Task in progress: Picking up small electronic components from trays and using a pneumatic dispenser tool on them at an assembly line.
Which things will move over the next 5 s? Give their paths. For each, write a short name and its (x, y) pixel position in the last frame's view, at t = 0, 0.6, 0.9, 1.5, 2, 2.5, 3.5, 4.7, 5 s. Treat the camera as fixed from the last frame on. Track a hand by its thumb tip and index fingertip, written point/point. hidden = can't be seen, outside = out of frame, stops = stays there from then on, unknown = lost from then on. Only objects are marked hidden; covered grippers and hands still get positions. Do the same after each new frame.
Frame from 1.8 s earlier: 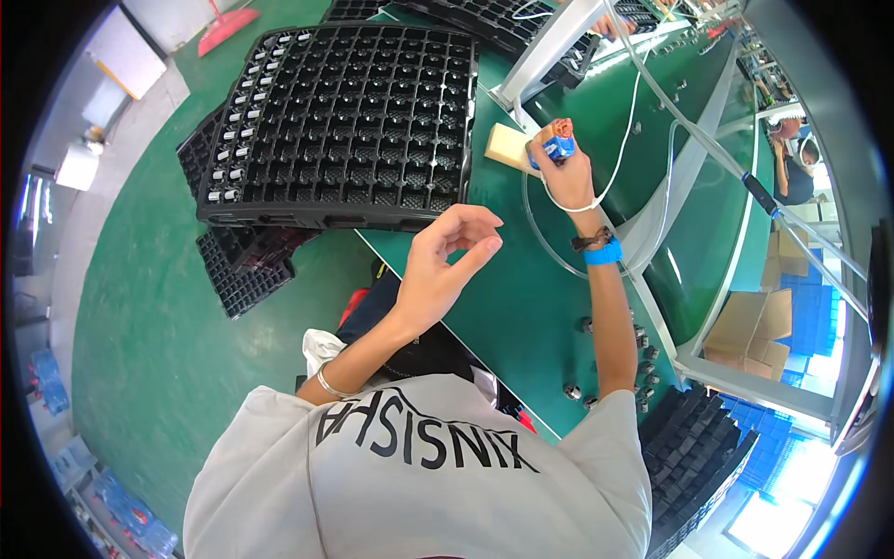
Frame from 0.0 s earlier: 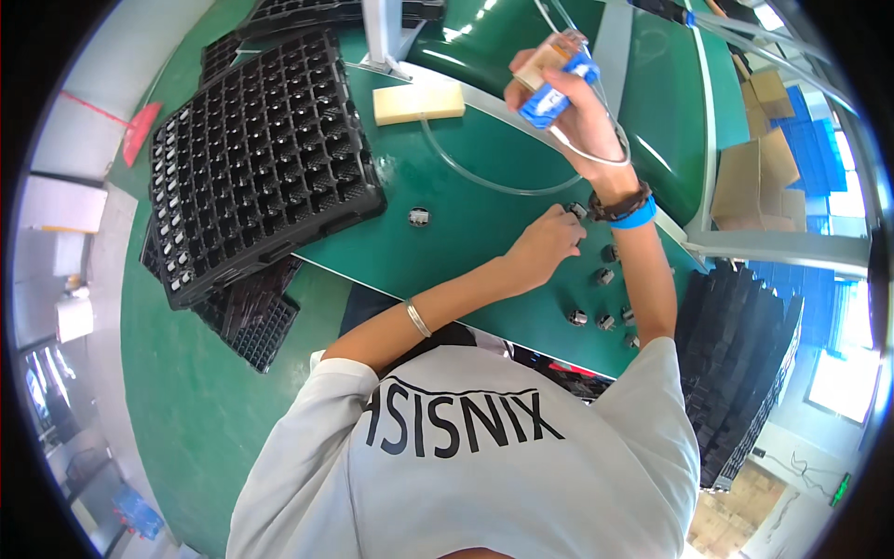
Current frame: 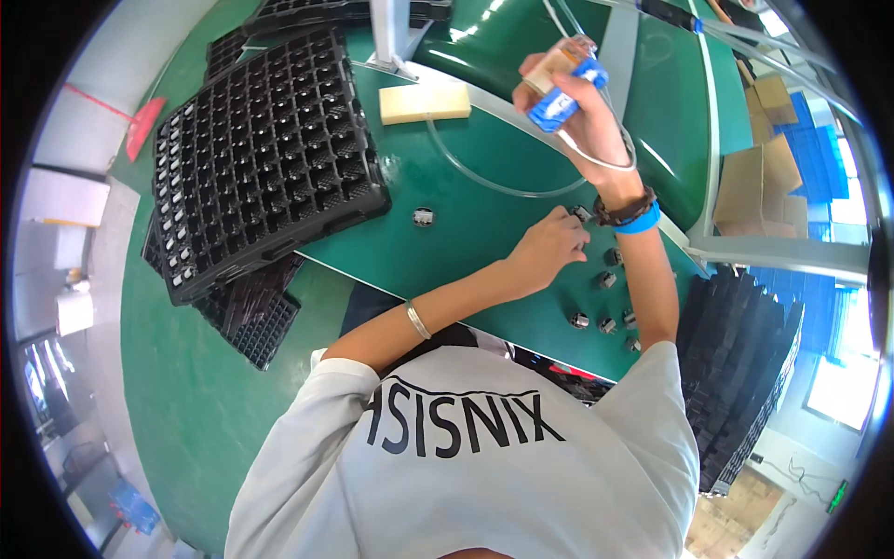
blue and amber handheld dispenser tool: (563, 84) (483, 148) (452, 164) (461, 187) (458, 86) (455, 76) (450, 76) (544, 45) (549, 36)
small dark two-pin plug: (580, 214) (397, 218) (381, 224) (416, 232) hidden hidden hidden hidden hidden
left hand: (576, 259)/(584, 244) (401, 215)/(411, 181) (402, 235)/(391, 203) (441, 242)/(403, 204) (442, 229)/(410, 179) (431, 238)/(419, 196) outside (416, 295)/(435, 284) (540, 267)/(557, 253)
right hand: (560, 77)/(526, 71) (483, 131)/(460, 134) (446, 148)/(418, 151) (458, 177)/(424, 178) (446, 92)/(451, 75) (434, 98)/(445, 77) (425, 101)/(446, 78) (529, 42)/(545, 31) (529, 38)/(543, 26)

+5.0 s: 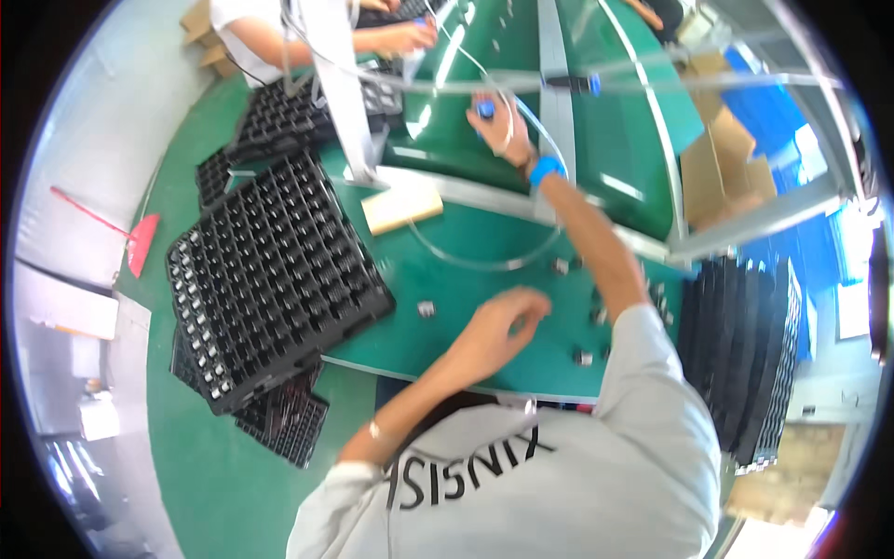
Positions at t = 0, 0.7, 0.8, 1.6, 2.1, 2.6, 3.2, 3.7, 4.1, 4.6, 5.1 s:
blue and amber handheld dispenser tool: (485, 108) (524, 180) (531, 188) (449, 241) (459, 272) (436, 180) (414, 183) stops
small dark two-pin plug: (560, 266) hidden hidden (381, 321) (421, 333) hidden hidden hidden hidden hidden hidden
left hand: (529, 325)/(540, 308) (557, 282)/(558, 271) (535, 291)/(543, 277) (407, 319)/(379, 288) (458, 335)/(427, 310) (436, 323)/(387, 288) (413, 329)/(386, 310) (425, 340)/(404, 317) stops
right hand: (468, 116)/(478, 100) (514, 172)/(517, 159) (523, 177)/(521, 161) (449, 215)/(425, 233) (454, 255)/(421, 265) (425, 187)/(425, 169) (399, 208)/(411, 171) (398, 215)/(410, 173) (398, 208)/(407, 173) (398, 205)/(409, 172) (402, 197)/(416, 169)

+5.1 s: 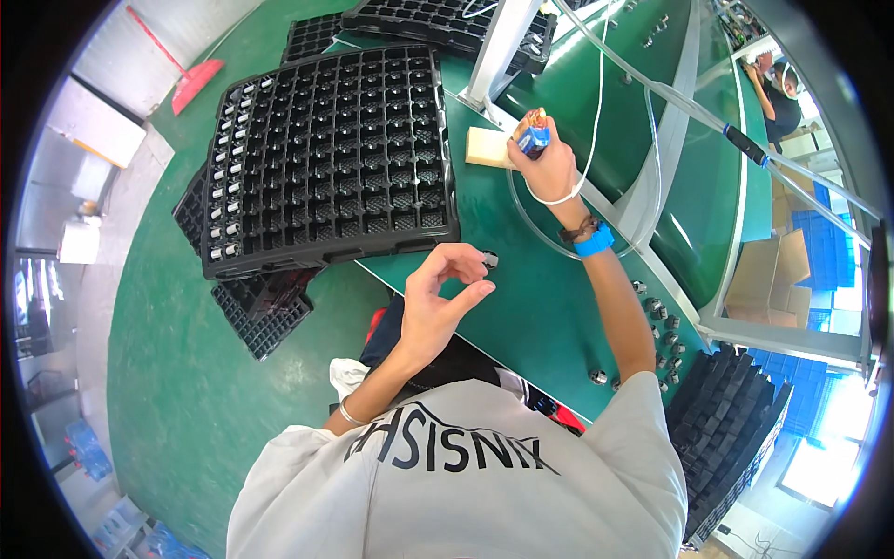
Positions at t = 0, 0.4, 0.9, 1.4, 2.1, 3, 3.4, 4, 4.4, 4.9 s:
blue and amber handheld dispenser tool: (532, 136) (531, 137) (613, 94) (614, 136) (575, 237) (536, 141) (528, 138) (531, 136) stops
small dark two-pin plug: hidden hidden (640, 284) (637, 285) (541, 275) hidden hidden hidden hidden hidden
left hand: (492, 286)/(479, 260) (486, 289)/(480, 264) (583, 326)/(589, 308) (630, 295)/(641, 284) (540, 284)/(535, 251) (506, 268)/(480, 221) (492, 267)/(472, 227) (501, 275)/(488, 242) (503, 279)/(493, 249) (510, 282)/(502, 254)
right hand: (511, 145)/(535, 127) (514, 140)/(535, 120) (595, 98)/(614, 89) (604, 138)/(602, 129) (589, 221)/(539, 215) (522, 143)/(531, 128) (506, 150)/(531, 122) (506, 145)/(527, 124) (510, 140)/(525, 123) (509, 138)/(525, 119)

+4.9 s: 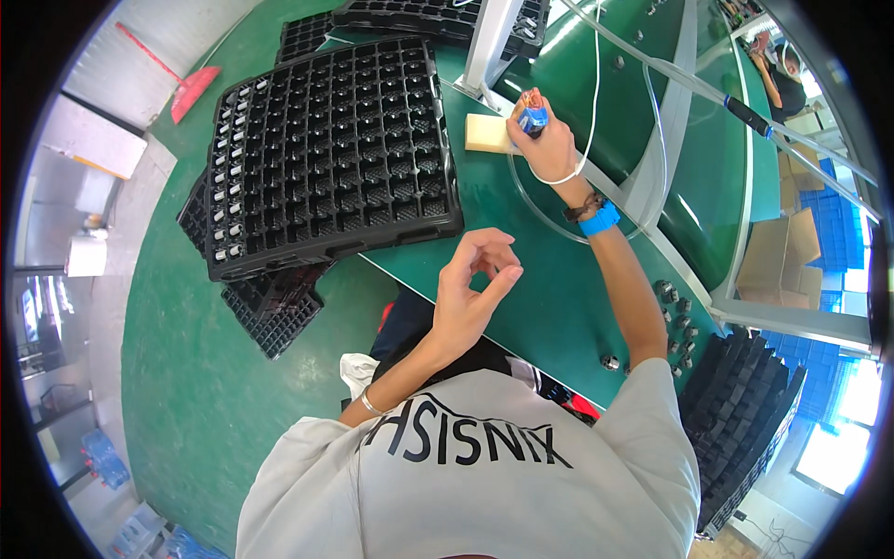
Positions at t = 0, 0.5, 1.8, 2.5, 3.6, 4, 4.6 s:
blue and amber handheld dispenser tool: (532, 116) (535, 188) (622, 200) (561, 233) (563, 142) (536, 122) (536, 120)
small dark two-pin plug: hidden hidden (541, 269) (527, 268) (532, 153) hidden hidden
left hand: (516, 269)/(508, 240) (505, 220)/(498, 192) (545, 285)/(550, 248) (516, 282)/(505, 255) (525, 283)/(490, 227) (510, 287)/(490, 242) (516, 297)/(506, 266)
right hand: (512, 125)/(527, 106) (524, 194)/(508, 179) (637, 183)/(606, 163) (573, 212)/(525, 194) (555, 145)/(546, 131) (517, 130)/(529, 110) (519, 128)/(529, 108)

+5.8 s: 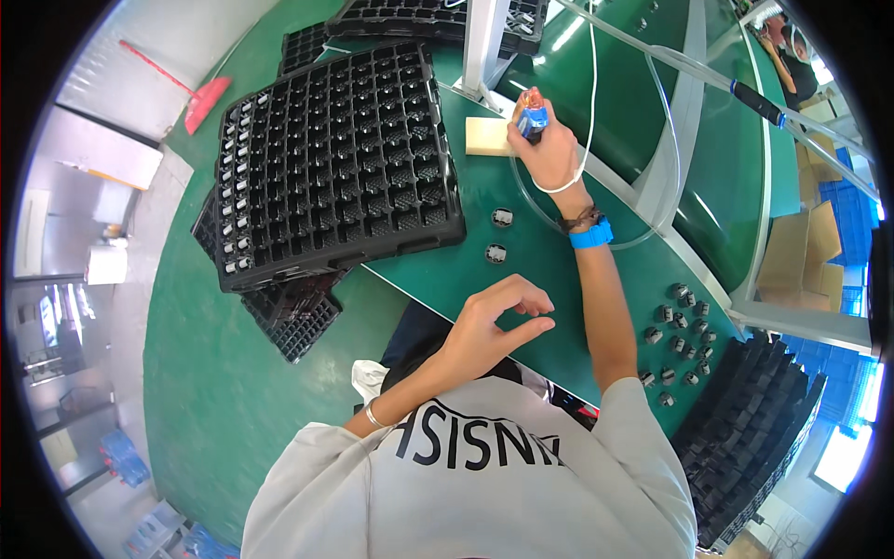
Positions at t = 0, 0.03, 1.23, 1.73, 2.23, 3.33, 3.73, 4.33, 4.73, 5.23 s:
blue and amber handheld dispenser tool: (532, 117) (528, 119) (593, 147) (662, 225) (664, 160) (539, 198) (537, 118) (525, 120) (523, 123) (518, 126)
small dark two-pin plug: hidden hidden hidden (643, 338) (515, 251) (485, 254) hidden hidden hidden hidden
left hand: (544, 324)/(544, 311) (545, 325)/(545, 311) (523, 298)/(528, 271) (640, 343)/(655, 344) (545, 270)/(552, 225) (550, 300)/(474, 188) (469, 243)/(417, 175) (491, 258)/(473, 208) (506, 273)/(503, 229) outside
right hand: (509, 130)/(527, 107) (508, 131)/(525, 111) (561, 192)/(556, 157) (655, 315)/(629, 269) (667, 150)/(624, 122) (558, 176)/(492, 163) (527, 126)/(535, 101) (512, 133)/(525, 106) stops

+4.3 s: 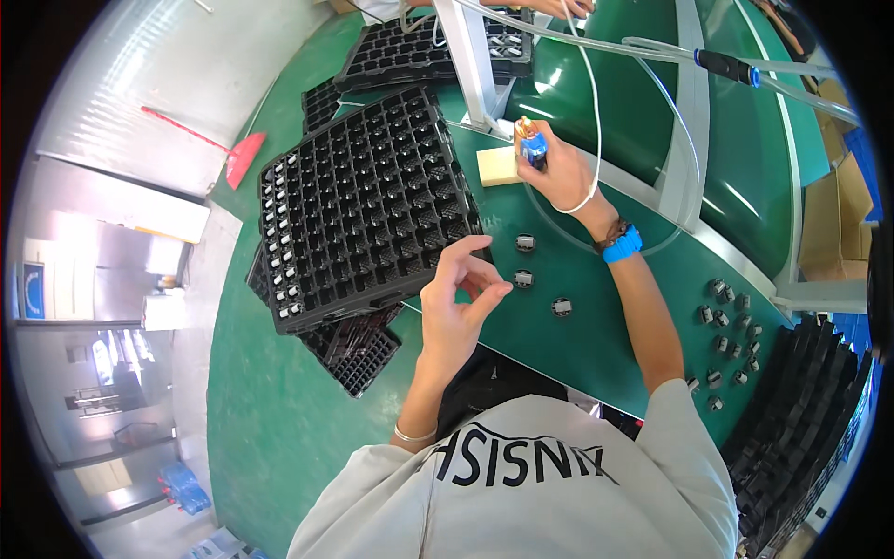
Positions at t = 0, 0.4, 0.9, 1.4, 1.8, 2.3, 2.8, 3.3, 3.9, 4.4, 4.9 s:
blue and amber handheld dispenser tool: (531, 143) (531, 146) (528, 150) (538, 144) (532, 147) (534, 147) (535, 149) (606, 95) (620, 101) (680, 179) (571, 260)
small dark two-pin plug: hidden hidden hidden hidden hidden hidden hidden hidden hidden (673, 300) (533, 308)
left hand: (511, 284)/(486, 240) (530, 296)/(520, 255) outside unknown
right hand: (522, 158)/(529, 129) (521, 160)/(529, 130) (520, 164)/(531, 133) (524, 161)/(534, 130) (520, 160)/(532, 134) (522, 162)/(536, 139) (513, 181)/(535, 120) (588, 93)/(602, 88) (614, 104)/(615, 88) (668, 173)/(653, 162) (577, 241)/(538, 223)

